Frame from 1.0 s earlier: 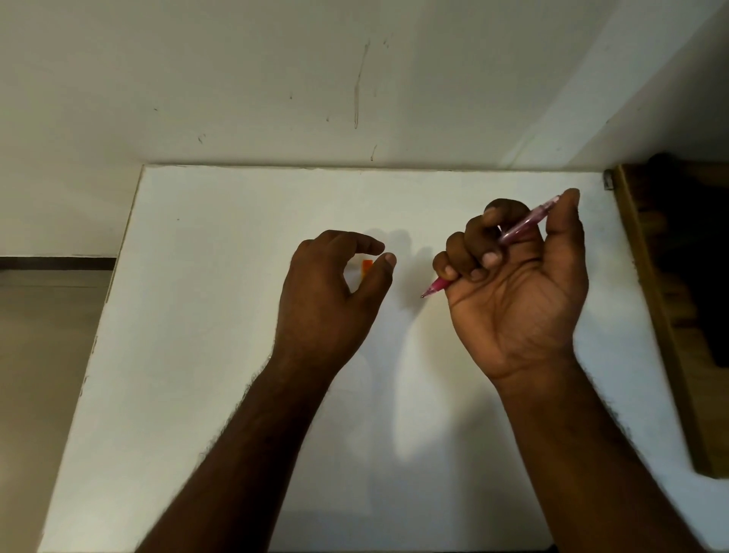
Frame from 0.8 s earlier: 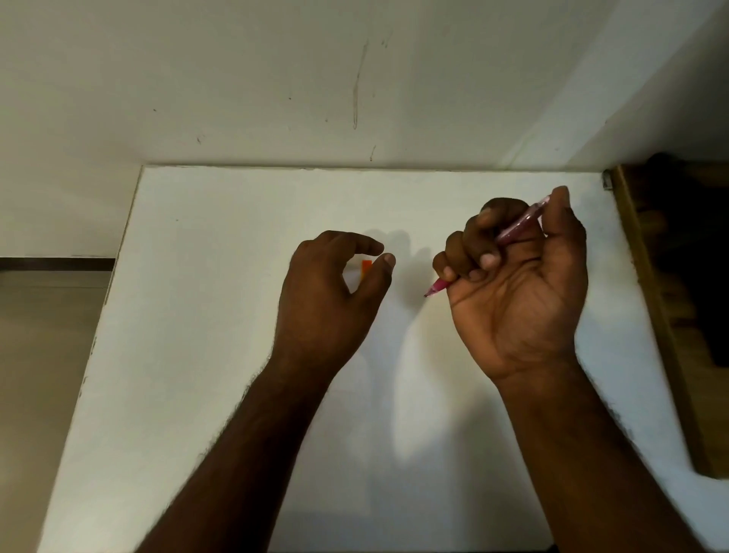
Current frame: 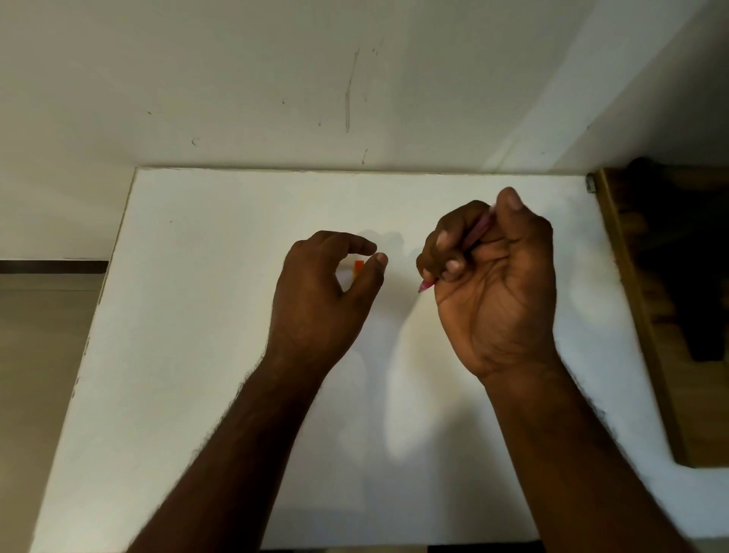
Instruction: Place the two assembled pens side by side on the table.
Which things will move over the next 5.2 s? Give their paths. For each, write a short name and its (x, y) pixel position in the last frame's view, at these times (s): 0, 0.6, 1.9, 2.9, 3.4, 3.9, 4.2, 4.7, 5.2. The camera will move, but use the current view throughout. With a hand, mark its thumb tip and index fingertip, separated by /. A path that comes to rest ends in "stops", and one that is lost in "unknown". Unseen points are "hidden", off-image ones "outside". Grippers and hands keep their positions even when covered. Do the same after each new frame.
pink mechanical pencil: (461, 245) (439, 253) (488, 255) stops
left hand: (377, 250)/(371, 245) (375, 245)/(369, 242) (376, 251)/(373, 247) (374, 251)/(372, 249) (371, 250)/(369, 248) (370, 249)/(359, 232) stops
right hand: (492, 198)/(436, 242) (458, 211)/(420, 265) (544, 216)/(511, 249) (546, 214)/(506, 251) (542, 210)/(504, 247) stops

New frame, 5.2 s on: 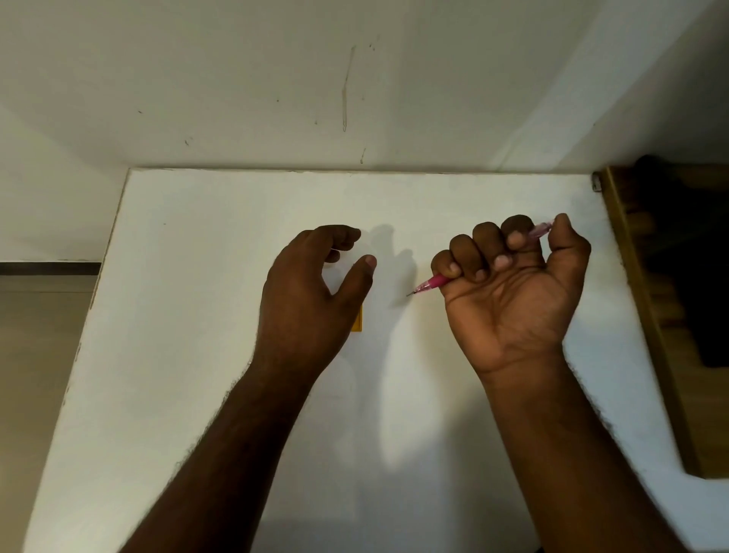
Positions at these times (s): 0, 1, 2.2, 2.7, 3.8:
pink mechanical pencil: (484, 258) (484, 264) (478, 264) (430, 255) (406, 302)
left hand: (367, 254)/(352, 231) (402, 285)/(364, 234) (359, 282)/(360, 258) (367, 287)/(359, 261) (376, 269)/(355, 240)
right hand: (543, 215)/(509, 250) (546, 229)/(520, 256) (538, 221)/(509, 249) (437, 229)/(432, 210) (398, 249)/(419, 238)

